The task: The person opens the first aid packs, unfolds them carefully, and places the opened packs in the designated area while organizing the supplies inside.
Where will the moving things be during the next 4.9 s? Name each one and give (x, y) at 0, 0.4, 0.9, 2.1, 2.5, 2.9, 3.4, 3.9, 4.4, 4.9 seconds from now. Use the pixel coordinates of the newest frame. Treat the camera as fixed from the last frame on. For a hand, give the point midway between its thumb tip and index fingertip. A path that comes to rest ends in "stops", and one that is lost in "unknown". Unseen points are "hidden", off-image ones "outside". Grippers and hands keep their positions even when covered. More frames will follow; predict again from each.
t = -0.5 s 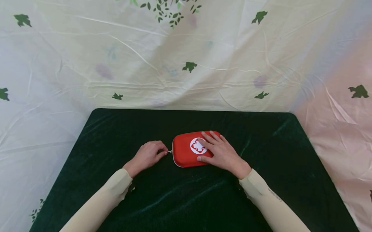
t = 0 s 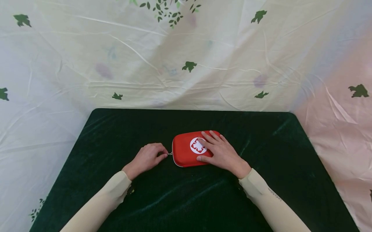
left hand: (168, 156) (168, 158) (169, 161) (171, 167) (172, 169) (175, 171) (179, 172) (178, 171) (175, 156) (184, 141)

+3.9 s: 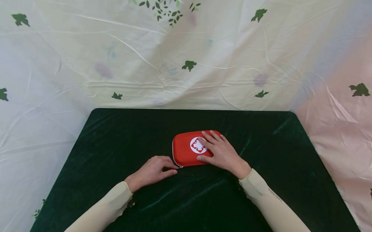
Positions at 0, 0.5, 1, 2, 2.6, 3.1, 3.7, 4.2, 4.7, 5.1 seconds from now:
left hand: (178, 171) (175, 155) (184, 140) (186, 137) (181, 139) (176, 142) (174, 147) (173, 154) (174, 159) (174, 160)

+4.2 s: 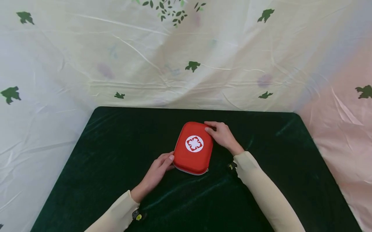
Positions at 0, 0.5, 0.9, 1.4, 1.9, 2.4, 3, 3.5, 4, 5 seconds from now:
red zippered first aid case: (194, 148) (194, 149) (194, 150) (195, 150) (195, 149) (196, 148) (199, 148) (201, 149) (205, 149) (213, 150)
left hand: (175, 155) (177, 160) (177, 161) (179, 155) (177, 151) (178, 147) (185, 144) (197, 142) (204, 142) (186, 146)
right hand: (206, 126) (201, 125) (200, 125) (199, 126) (201, 128) (201, 139) (201, 150) (207, 149) (217, 148) (243, 145)

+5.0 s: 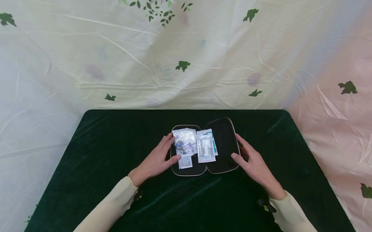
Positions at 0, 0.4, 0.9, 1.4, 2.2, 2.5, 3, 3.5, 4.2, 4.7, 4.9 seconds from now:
long white sachet: (205, 148) (205, 148) (205, 148) (205, 148) (210, 147) (212, 147) (215, 147) (218, 145) (231, 141) (235, 141) (235, 141)
left hand: (178, 146) (180, 153) (180, 156) (183, 153) (207, 160) (208, 160) unknown
right hand: (234, 143) (236, 145) (236, 148) (232, 144) (216, 144) (216, 144) (218, 140) (223, 138) (237, 135) (242, 135) (240, 135)

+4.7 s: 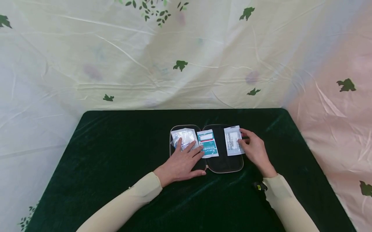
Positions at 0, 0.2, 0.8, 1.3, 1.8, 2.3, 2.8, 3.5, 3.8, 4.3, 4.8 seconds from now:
long white sachet: (234, 140) (233, 140) (228, 140) (222, 141) (220, 142) (219, 142) (216, 143) stops
right hand: (240, 134) (239, 134) (233, 134) (229, 135) (226, 135) (225, 136) (225, 136) (223, 133) (223, 132) (218, 137) (215, 138)

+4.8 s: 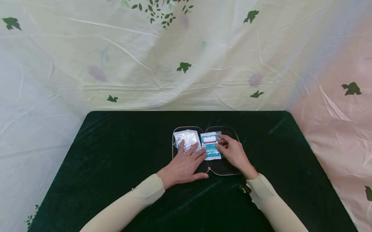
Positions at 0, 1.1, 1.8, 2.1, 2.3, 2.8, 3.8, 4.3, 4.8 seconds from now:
teal and white sachet: (211, 146) (229, 142) (235, 142) (235, 142) (234, 142) (233, 143) (232, 144) stops
right hand: (217, 140) (238, 137) (243, 136) (243, 136) (242, 136) (241, 137) (238, 138) (237, 135) (235, 136)

